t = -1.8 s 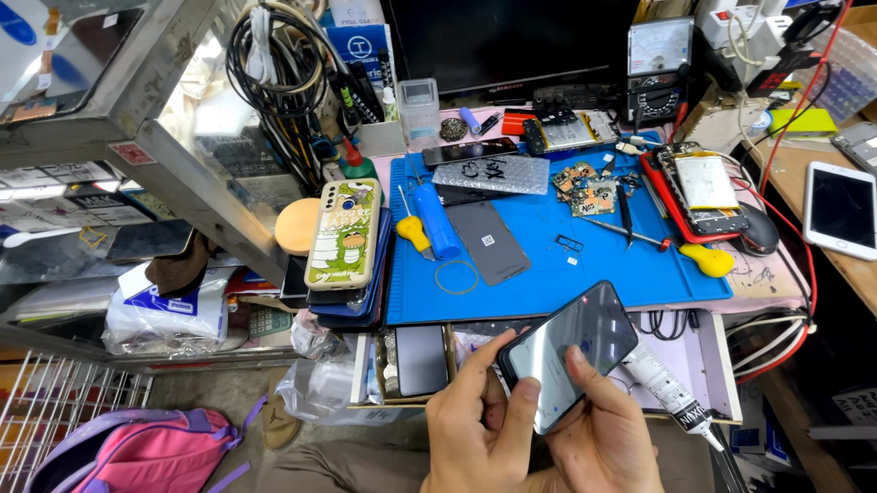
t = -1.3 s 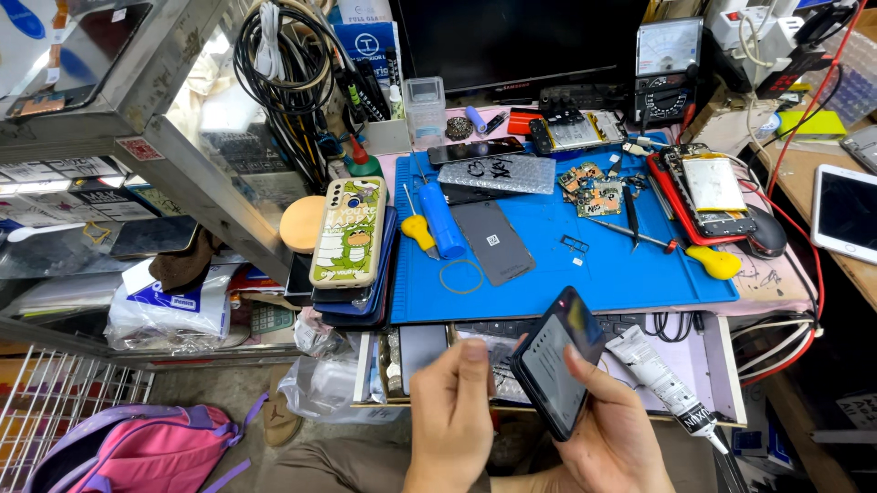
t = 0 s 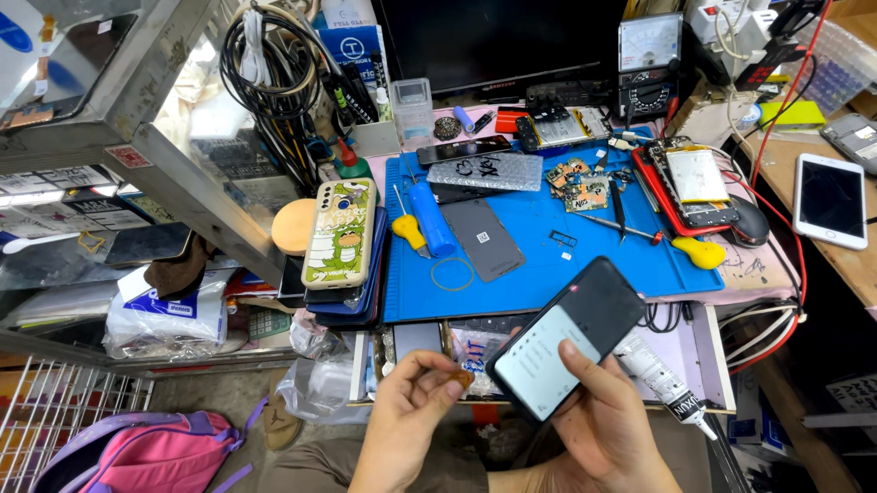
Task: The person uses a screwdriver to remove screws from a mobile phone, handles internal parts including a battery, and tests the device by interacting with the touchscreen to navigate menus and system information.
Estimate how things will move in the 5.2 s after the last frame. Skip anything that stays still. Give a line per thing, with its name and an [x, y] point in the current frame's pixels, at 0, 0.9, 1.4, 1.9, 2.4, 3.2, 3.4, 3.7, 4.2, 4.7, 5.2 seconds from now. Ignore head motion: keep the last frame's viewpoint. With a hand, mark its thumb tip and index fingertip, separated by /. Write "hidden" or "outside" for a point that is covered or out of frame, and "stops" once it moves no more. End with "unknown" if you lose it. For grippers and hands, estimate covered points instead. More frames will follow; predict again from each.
black smartphone with lit screen: [566, 338] [516, 376] [508, 382] [517, 379] [530, 381] [515, 404] [513, 404] [504, 398] [467, 397] [458, 421] [461, 420]
yellow rubber band: [463, 378] [463, 379] [445, 376] [458, 386] [482, 388] hidden hidden hidden hidden [542, 357] hidden
left hand: [457, 386]/[450, 371] [466, 360]/[451, 344] [442, 363]/[435, 345] [447, 384]/[433, 346] [470, 388]/[470, 379] [463, 388]/[454, 392] [460, 390]/[450, 393] [458, 373]/[458, 361] [441, 369]/[447, 361] [444, 397]/[441, 382] [455, 431]/[452, 407]
right hand: [568, 343]/[545, 319] [510, 394]/[501, 358] [504, 396]/[495, 363] [517, 391]/[502, 356] [532, 394]/[515, 351] [515, 414]/[497, 373] [519, 417]/[494, 380] [506, 414]/[488, 381] [506, 375]/[493, 359] [553, 366]/[532, 331] [477, 426]/[475, 401]

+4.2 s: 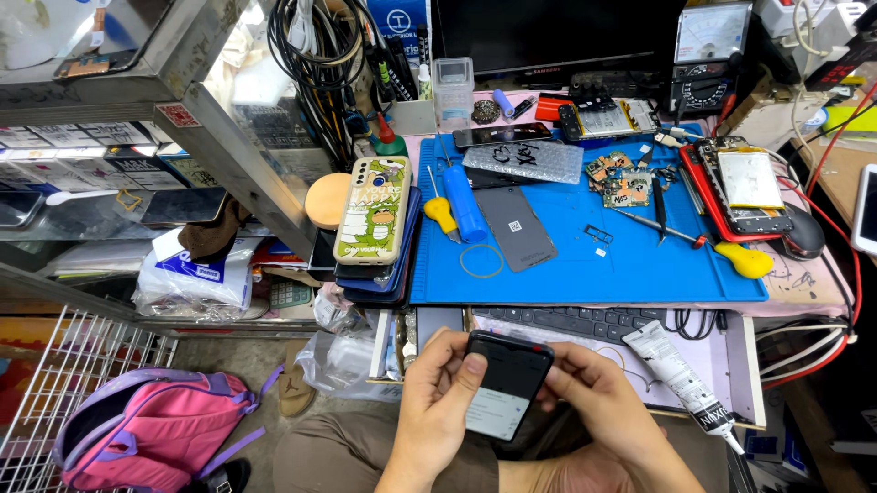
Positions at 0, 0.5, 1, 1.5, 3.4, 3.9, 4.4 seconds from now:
black smartphone with lit screen: [502, 386] [496, 410] [500, 409] [490, 433] [583, 232] [648, 225] [649, 316]
left hand: [481, 356]/[486, 348] [483, 384]/[479, 369] [493, 420]/[491, 395] [476, 420]/[473, 399] [557, 218]/[550, 211] [621, 214]/[609, 220] [607, 198]/[612, 189]
right hand: [541, 368]/[527, 350] [596, 365]/[574, 327] [515, 417]/[516, 392] [578, 380]/[549, 351] unknown

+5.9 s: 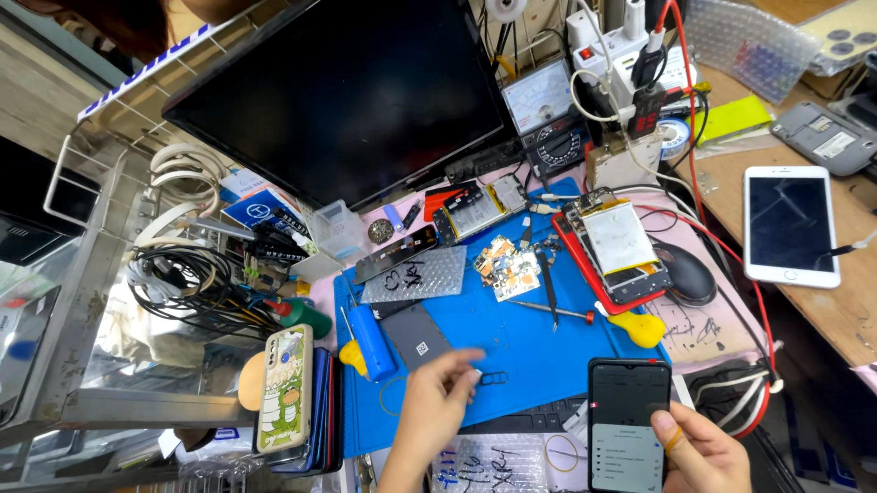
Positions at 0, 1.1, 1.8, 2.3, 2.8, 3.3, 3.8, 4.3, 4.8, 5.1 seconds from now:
black smartphone with lit screen: [629, 426] [625, 435] [622, 433] [625, 434] [623, 437] [623, 439] [616, 439] [591, 454] outside outside
small white SIM card: [477, 373] hidden [509, 375] hidden hidden hidden hidden hidden hidden hidden
yellow rubber band: [674, 438] [670, 444] [668, 441] [671, 442] [667, 446] [667, 449] [660, 446] [637, 470] outside outside
left hand: [474, 375]/[477, 359] [502, 383]/[503, 369] [505, 384]/[503, 367] [485, 377]/[487, 371] [505, 376]/[508, 368] [508, 377]/[505, 372] [512, 378]/[510, 373] [473, 419]/[476, 408] outside outside
right hand: [662, 423]/[655, 403] [659, 427]/[654, 410] [655, 423]/[647, 405] [659, 424]/[649, 406] [655, 427]/[644, 410] [655, 431]/[647, 411] [650, 431]/[641, 411] [625, 459]/[617, 436] outside/[590, 476] outside

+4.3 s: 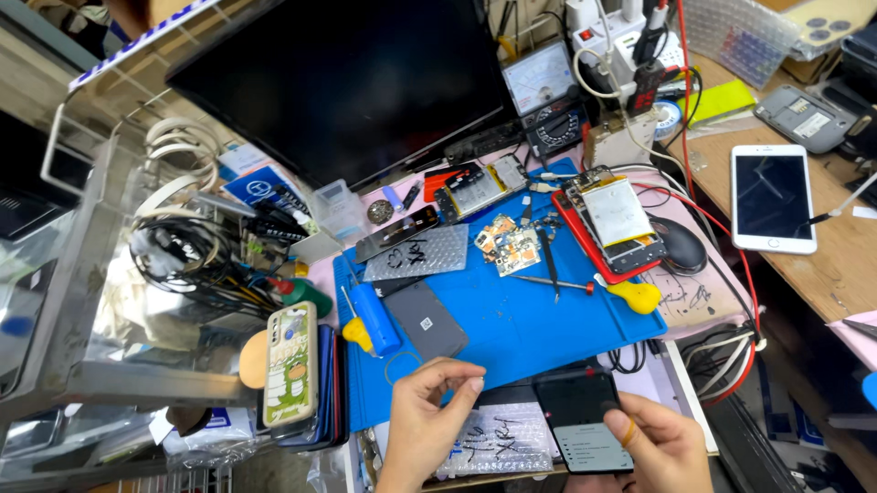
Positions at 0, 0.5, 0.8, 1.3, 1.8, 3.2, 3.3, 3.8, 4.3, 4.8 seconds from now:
black smartphone with lit screen: [584, 420] [508, 487] outside outside outside outside outside [489, 490] outside [492, 477]
yellow rubber band: [628, 433] [602, 487] outside outside outside outside outside [568, 477] [552, 473] [537, 467]
left hand: [476, 383]/[479, 372] outside/[414, 491] outside outside outside outside/[384, 455] outside/[386, 446] outside/[387, 476] [419, 490]/[418, 451] [439, 473]/[452, 437]
right hand: [617, 422]/[608, 403] [586, 468]/[587, 436] [553, 489]/[557, 463] outside/[532, 473] outside/[534, 470] [532, 479]/[540, 449] [533, 475]/[544, 447] [548, 455]/[552, 428] [536, 458]/[527, 437] [527, 451]/[512, 437]

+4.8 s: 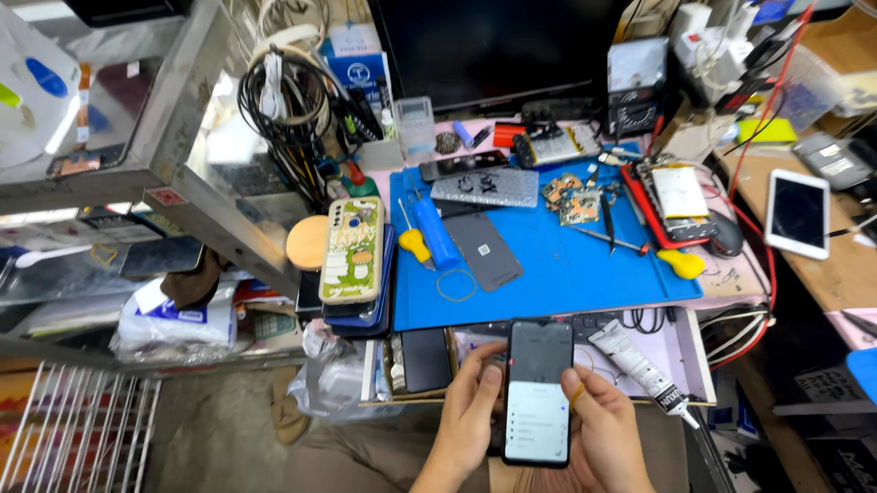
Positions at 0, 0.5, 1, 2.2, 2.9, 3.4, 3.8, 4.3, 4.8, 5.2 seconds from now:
black smartphone with lit screen: [539, 392] [494, 338] [500, 313] [523, 310] [528, 313] [480, 361] [481, 358] [472, 348] [470, 359] [504, 377]
yellow rubber band: [577, 393] [571, 399] [568, 382] [558, 361] [555, 384] [527, 404] [568, 366] [565, 368] stops
left hand: [501, 373]/[508, 350] [468, 336]/[472, 322] [475, 326]/[465, 289] [510, 336]/[489, 360] [483, 355]/[487, 384] [505, 376]/[448, 302] [517, 391]/[457, 299] [476, 377]/[455, 306] [473, 367]/[445, 312] [531, 411]/[491, 337]
right hand: [571, 377]/[554, 367] [557, 380]/[544, 360] [556, 366]/[534, 370] [546, 339]/[537, 350] [543, 360]/[523, 368] [515, 400]/[528, 391] [537, 381]/[539, 353] [538, 377]/[537, 355] [542, 397]/[536, 386] [590, 345]/[574, 341]

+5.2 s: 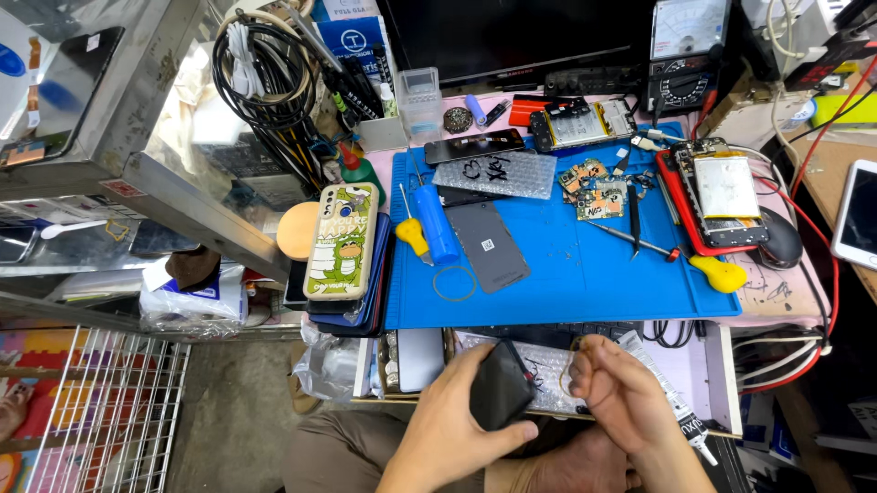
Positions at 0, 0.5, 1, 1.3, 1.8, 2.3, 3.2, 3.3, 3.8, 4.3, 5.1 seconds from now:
black smartphone with lit screen: [500, 388] [500, 402] [450, 354] [501, 445] [472, 368] [505, 426] [499, 363] [527, 359] [568, 334] [589, 327] [446, 315]
yellow rubber band: [570, 377] [541, 395] [530, 425] [522, 446] [487, 374] [545, 422] [507, 313] [540, 309] [575, 290] [634, 280] [450, 251]
yellow rubber band: [454, 282] [454, 282] [454, 282] [454, 282] [454, 282] [454, 282] [454, 282] [454, 282] hidden hidden [499, 401]
left hand: [527, 428]/[489, 342] [508, 443]/[506, 352] [476, 393]/[443, 303] outside/[527, 393] [510, 398]/[479, 316] [520, 447]/[537, 387] [487, 356]/[459, 311] [461, 321]/[460, 302] [451, 306]/[448, 297] [520, 375]/[515, 330] [416, 375]/[413, 346]
right hand: [605, 351]/[588, 344] [534, 440]/[550, 336] [553, 451]/[545, 415] [528, 409]/[511, 339] [667, 452]/[586, 357] [542, 349]/[532, 327] [508, 394]/[501, 354] [526, 390]/[519, 345] [584, 345]/[556, 319] [563, 369]/[566, 314] [494, 405]/[507, 383]

